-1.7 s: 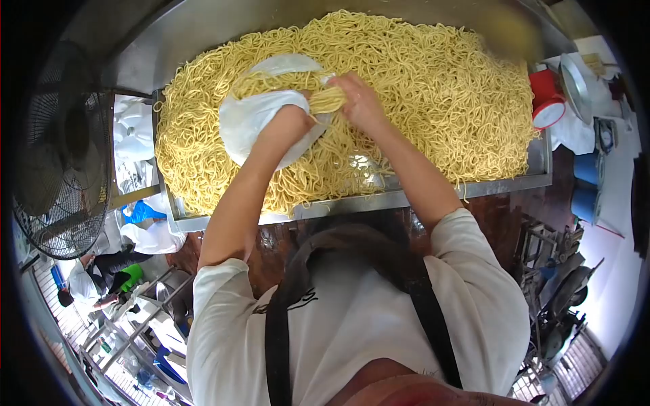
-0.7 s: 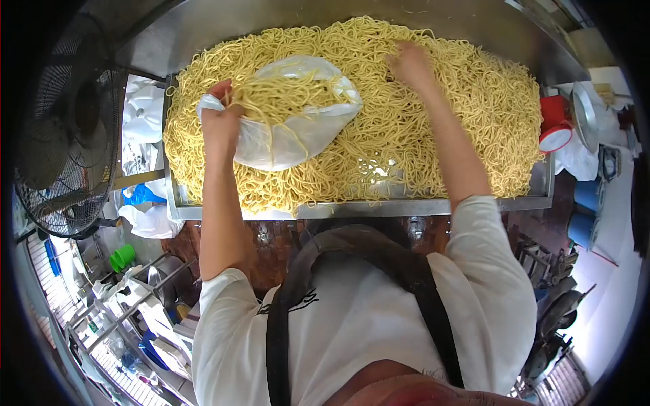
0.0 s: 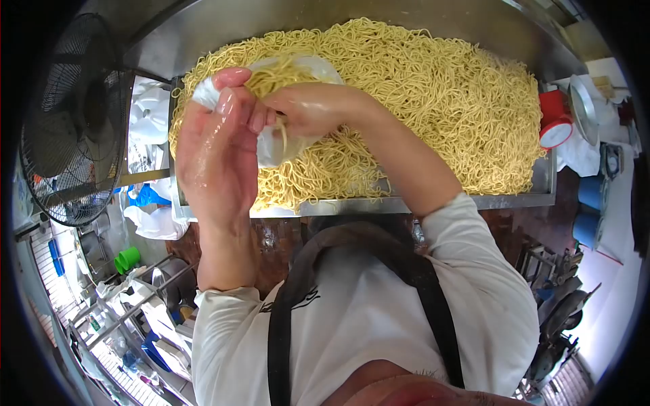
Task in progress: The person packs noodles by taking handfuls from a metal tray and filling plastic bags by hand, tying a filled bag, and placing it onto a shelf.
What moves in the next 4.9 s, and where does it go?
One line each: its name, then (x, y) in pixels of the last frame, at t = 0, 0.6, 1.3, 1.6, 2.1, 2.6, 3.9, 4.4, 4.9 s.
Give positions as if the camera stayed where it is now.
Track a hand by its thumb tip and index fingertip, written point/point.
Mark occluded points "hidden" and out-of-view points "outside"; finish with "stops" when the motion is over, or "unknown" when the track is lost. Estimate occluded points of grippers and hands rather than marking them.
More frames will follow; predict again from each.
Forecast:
white plastic bag of noodles: (281, 107) (287, 114) (299, 137) (296, 127) (301, 118) (300, 122) hidden hidden (599, 129)
left hand: (223, 96)/(240, 69) (204, 113)/(222, 87) (216, 104)/(240, 73) (236, 104)/(230, 75) (367, 132)/(355, 136) (282, 118)/(281, 112) unknown
right hand: (286, 141)/(253, 119) (263, 142)/(255, 136) (270, 120)/(251, 117) (364, 110)/(351, 92) (391, 80)/(382, 81) (389, 93)/(403, 69) unknown

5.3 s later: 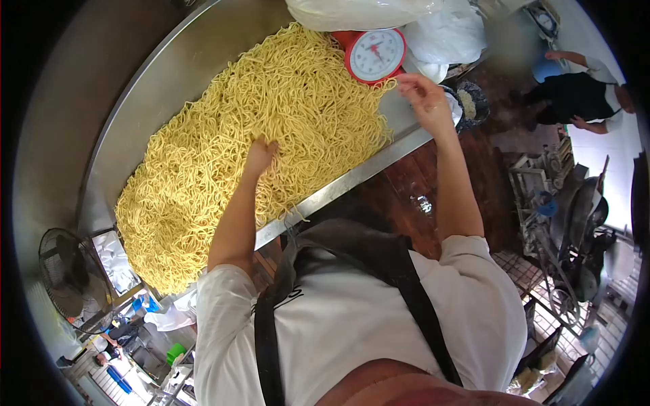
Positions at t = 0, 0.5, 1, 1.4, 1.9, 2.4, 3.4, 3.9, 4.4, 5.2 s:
bunch of yellow noodles: hidden (221, 116) (197, 185) (146, 187) (174, 185) hidden hidden hidden (137, 94) (185, 57)
left hand: (275, 144)/(264, 133) (212, 121)/(201, 99) (197, 189)/(185, 182) (146, 203)/(138, 186) (170, 183)/(173, 183) unknown
right hand: (405, 87)/(402, 80) (223, 137)/(228, 104) (213, 193)/(195, 182) (158, 188)/(146, 174) (178, 188)/(172, 177) unknown

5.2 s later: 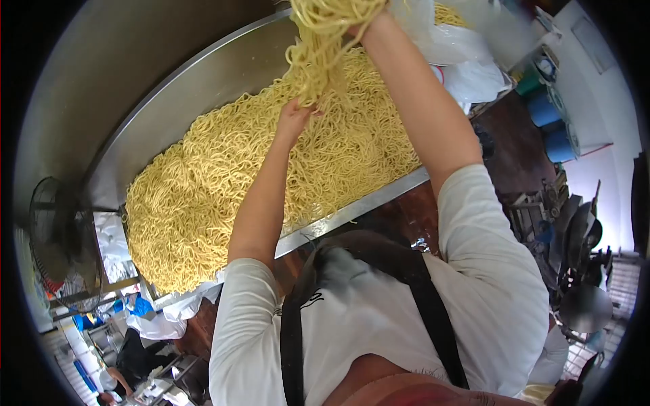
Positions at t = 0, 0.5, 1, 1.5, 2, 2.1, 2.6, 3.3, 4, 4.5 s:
white plastic bag of noodles: (442, 28) (442, 28) (429, 29) (432, 27) (437, 25) (438, 25) (439, 26) (437, 26) (440, 27) (441, 32)
bunch of yellow noodles: (327, 30) (420, 108) outside (423, 17) (428, 8) (423, 8) (426, 12) (429, 10) hidden hidden
left hand: (312, 102)/(308, 93) (420, 78)/(422, 69) outside outside outside outside outside outside outside outside
right hand: outside (406, 83)/(399, 77) outside (408, 14)/outside (434, 22)/(436, 9) (430, 3)/outside (445, 26)/(434, 16) (434, 3)/outside (461, 27)/(460, 27) (443, 25)/(439, 22)

